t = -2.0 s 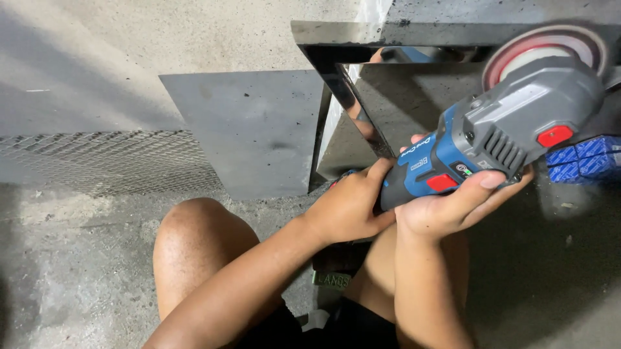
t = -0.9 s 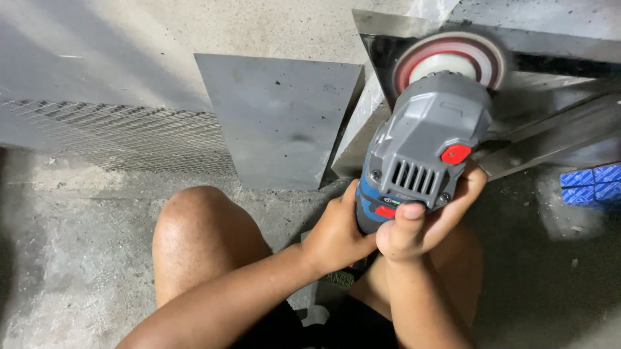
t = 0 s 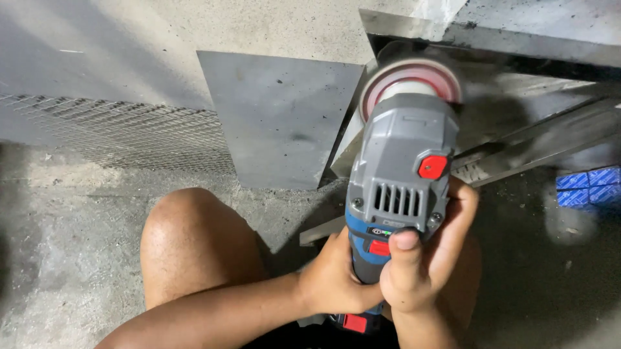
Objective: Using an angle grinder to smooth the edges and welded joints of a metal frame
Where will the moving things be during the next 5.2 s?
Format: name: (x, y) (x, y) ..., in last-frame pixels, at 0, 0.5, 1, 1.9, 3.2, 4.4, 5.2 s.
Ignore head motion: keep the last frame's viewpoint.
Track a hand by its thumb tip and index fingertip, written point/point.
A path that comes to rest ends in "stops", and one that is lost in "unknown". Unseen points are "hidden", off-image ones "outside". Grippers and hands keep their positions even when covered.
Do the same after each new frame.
blue and gray cordless angle grinder: (400, 184) (378, 195) (370, 190) (407, 175) (394, 157) (387, 151) (382, 154)
left hand: (388, 278)/(383, 225) (398, 281)/(398, 244) (404, 277)/(399, 239) (376, 244)/(380, 205) (366, 236)/(365, 202) (365, 240)/(364, 200) (365, 241)/(364, 201)
right hand: (404, 231)/(428, 177) (402, 229)/(415, 166) (401, 220)/(411, 161) (372, 213)/(453, 160) (358, 196)/(432, 153) (353, 188)/(427, 137) (352, 188)/(418, 139)

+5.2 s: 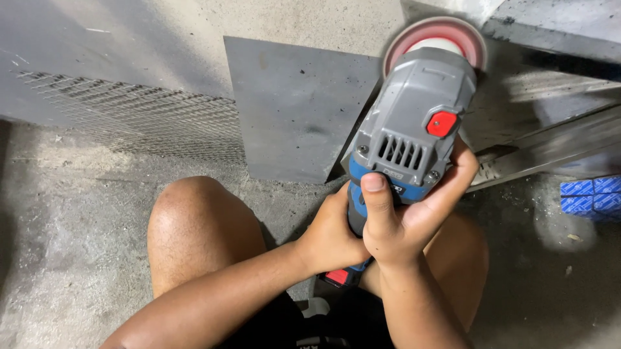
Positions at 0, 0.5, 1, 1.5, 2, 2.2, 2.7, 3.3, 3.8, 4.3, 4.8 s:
blue and gray cordless angle grinder: (403, 147) (403, 146) (406, 149) (400, 143) (402, 164) (400, 175) (400, 170) (403, 165) (401, 150) (405, 159) (444, 164)
left hand: (378, 235)/(378, 195) (380, 237)/(381, 196) (382, 243)/(382, 197) (378, 238)/(378, 197) (382, 249)/(382, 209) (387, 253)/(384, 214) (386, 252)/(383, 212) (386, 251)/(383, 207) (386, 242)/(376, 194) (390, 248)/(379, 194) (364, 237)/(370, 198)
right hand: (375, 179)/(444, 133) (375, 180)/(443, 130) (379, 183)/(446, 135) (373, 179)/(441, 128) (377, 194)/(439, 146) (377, 205)/(437, 158) (387, 200)/(439, 152) (389, 196)/(438, 147) (389, 186)/(436, 131) (399, 190)/(435, 142) (403, 197)/(428, 155)

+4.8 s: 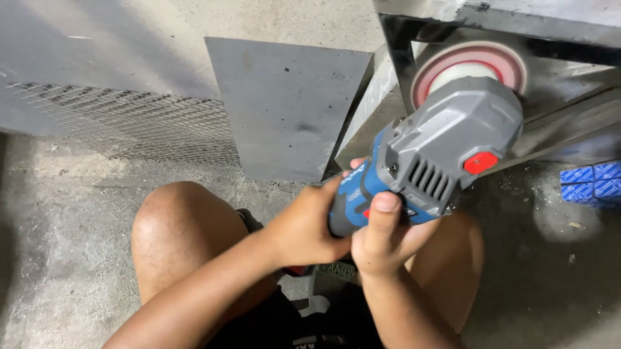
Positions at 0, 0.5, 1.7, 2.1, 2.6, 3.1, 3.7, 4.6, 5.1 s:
blue and gray cordless angle grinder: (427, 160) (386, 153) (379, 135) (383, 142) (377, 140) (375, 139) (377, 138) (379, 146) (403, 154)
left hand: (351, 238)/(356, 197) (321, 227)/(318, 194) (319, 216)/(314, 191) (321, 220)/(315, 192) (307, 219)/(315, 189) (305, 219)/(313, 191) (307, 219)/(315, 187) (308, 222)/(319, 194) (340, 233)/(337, 195)
right hand: (383, 197)/(408, 152) (341, 173)/(385, 142) (321, 158)/(424, 145) (337, 164)/(408, 143) (335, 168)/(403, 148) (330, 167)/(390, 141) (333, 164)/(402, 142) (340, 175)/(401, 145) (378, 189)/(415, 148)

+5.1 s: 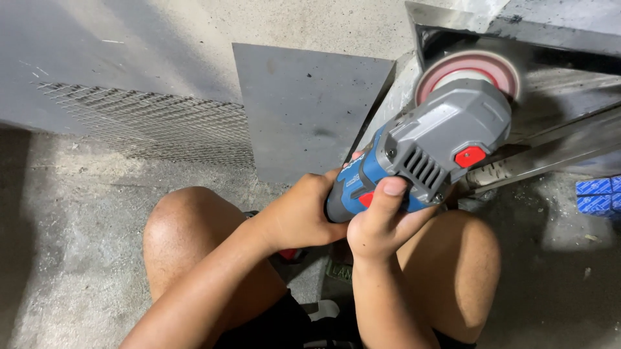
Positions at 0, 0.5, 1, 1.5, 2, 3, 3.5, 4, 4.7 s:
blue and gray cordless angle grinder: (417, 153) (409, 151) (414, 141) (415, 140) (414, 133) (412, 135) (419, 153) (410, 146) (406, 132)
left hand: (353, 229)/(350, 193) (350, 225)/(344, 192) (356, 227)/(347, 181) (345, 227)/(351, 183) (349, 227)/(350, 187) (349, 223)/(352, 184) (348, 227)/(355, 193) (355, 226)/(348, 178) (345, 220)/(348, 180)
right hand: (393, 183)/(430, 147) (375, 176)/(424, 146) (383, 175)/(425, 142) (385, 172)/(423, 143) (383, 165)/(433, 132) (382, 164)/(442, 131) (396, 179)/(434, 145) (377, 173)/(447, 151) (375, 161)/(443, 133)

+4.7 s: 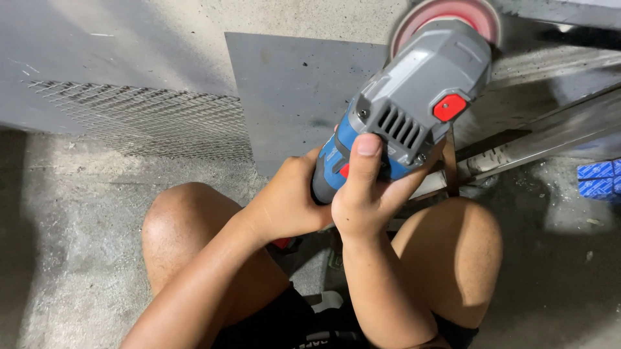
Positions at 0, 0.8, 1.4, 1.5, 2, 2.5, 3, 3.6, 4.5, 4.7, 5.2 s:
blue and gray cordless angle grinder: (398, 116) (401, 113) (401, 112) (405, 115) (404, 118) (414, 149) (404, 143) (406, 124) (410, 117) (409, 124) (405, 114)
left hand: (339, 210)/(341, 169) (341, 210)/(344, 169) (341, 209)/(345, 163) (341, 209)/(344, 169) (342, 211)/(346, 165) (348, 220)/(345, 179) (348, 225)/(343, 191) (351, 219)/(337, 186) (357, 216)/(341, 174) (356, 217)/(344, 175) (345, 213)/(337, 181)
right hand: (366, 148)/(435, 115) (372, 148)/(433, 109) (371, 147)/(437, 112) (377, 147)/(440, 112) (375, 149)/(440, 109) (393, 164)/(425, 134) (373, 172)/(440, 147) (381, 160)/(433, 124) (384, 152)/(442, 114) (386, 155)/(440, 119) (380, 150)/(439, 113)

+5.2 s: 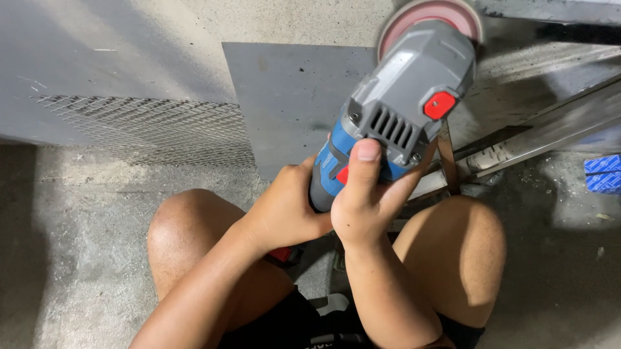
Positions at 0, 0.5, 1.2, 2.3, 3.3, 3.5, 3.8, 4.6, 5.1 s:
blue and gray cordless angle grinder: (391, 116) (386, 112) (391, 121) (395, 124) (396, 130) (399, 135) (399, 140) (395, 130) (391, 118)
left hand: (338, 215)/(330, 184) (335, 214)/(330, 181) (338, 214)/(332, 183) (340, 215)/(339, 182) (339, 218)/(341, 184) (340, 217)/(343, 180) (339, 220)/(344, 181) (336, 213)/(343, 175) (334, 209)/(337, 165)
right hand: (366, 152)/(421, 115) (361, 146)/(415, 105) (370, 151)/(420, 114) (373, 155)/(427, 116) (374, 160)/(420, 121) (379, 163)/(417, 126) (379, 166)/(434, 134) (372, 160)/(425, 120) (372, 151)/(423, 111)

